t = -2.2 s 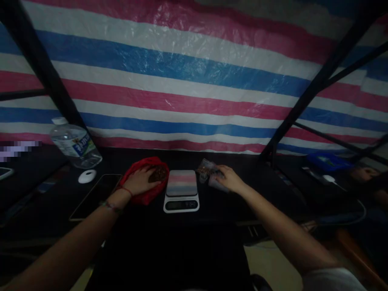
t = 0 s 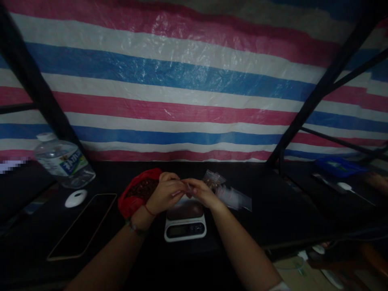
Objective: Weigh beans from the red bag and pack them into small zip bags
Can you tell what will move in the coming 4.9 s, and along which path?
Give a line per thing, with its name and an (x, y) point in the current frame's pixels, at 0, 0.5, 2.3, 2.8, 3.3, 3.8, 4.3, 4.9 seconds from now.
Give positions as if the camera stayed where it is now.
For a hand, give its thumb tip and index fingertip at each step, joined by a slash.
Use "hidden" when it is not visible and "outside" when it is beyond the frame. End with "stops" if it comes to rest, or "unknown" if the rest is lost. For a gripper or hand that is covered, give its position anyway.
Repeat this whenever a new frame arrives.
small clear zip bag: (188, 190) (186, 190) (218, 173) (217, 173) (216, 174) stops
right hand: (192, 191)/(180, 184) (188, 192)/(182, 186) (228, 164)/(219, 163) (226, 164)/(218, 164) (224, 164)/(217, 164) stops

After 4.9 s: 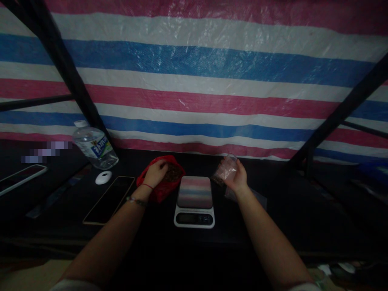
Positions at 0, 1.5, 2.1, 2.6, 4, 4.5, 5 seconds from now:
left hand: (168, 165)/(170, 163) (174, 170)/(174, 165) (201, 191)/(207, 177) (182, 170)/(180, 170) (179, 175)/(179, 171) (178, 179)/(180, 172) unknown

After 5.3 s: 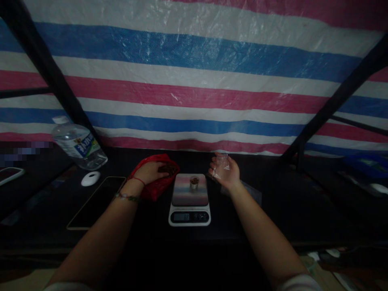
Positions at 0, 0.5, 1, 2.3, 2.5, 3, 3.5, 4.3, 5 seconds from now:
left hand: (169, 173)/(171, 168) (165, 169)/(168, 167) (166, 169)/(171, 168) (185, 172)/(187, 174) (199, 180)/(198, 185) (197, 184)/(197, 183) (192, 176)/(195, 177) (165, 173)/(169, 170) (162, 174)/(165, 172)

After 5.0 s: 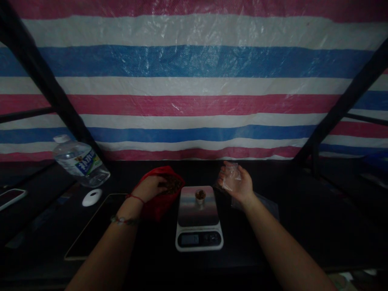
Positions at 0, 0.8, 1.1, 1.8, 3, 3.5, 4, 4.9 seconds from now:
left hand: (167, 188)/(170, 185) (166, 182)/(171, 180) (167, 183)/(170, 182) (194, 192)/(198, 191) (202, 201)/(205, 195) (198, 198)/(200, 188) (173, 190)/(171, 183) (175, 189)/(172, 181)

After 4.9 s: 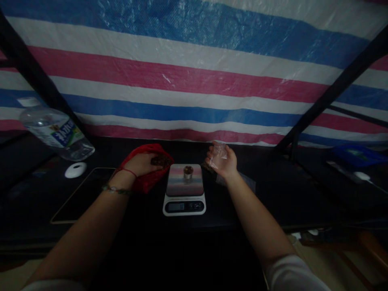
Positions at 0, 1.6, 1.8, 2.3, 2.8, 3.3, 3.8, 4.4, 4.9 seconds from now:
left hand: (163, 166)/(161, 158) (162, 165)/(162, 164) (160, 164)/(161, 163) (160, 160)/(160, 161) (160, 165)/(163, 160) (157, 163)/(158, 161) (153, 165)/(155, 165) (154, 163)/(156, 164) (167, 163)/(169, 163)

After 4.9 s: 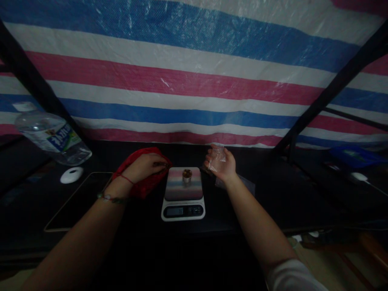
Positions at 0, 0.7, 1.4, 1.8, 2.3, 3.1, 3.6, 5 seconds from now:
left hand: (166, 167)/(168, 166) (178, 182)/(183, 169) (172, 168)/(177, 168) (162, 185)/(163, 186) (159, 187)/(161, 190) (175, 173)/(179, 168) (180, 178)/(182, 175) (155, 165)/(155, 164)

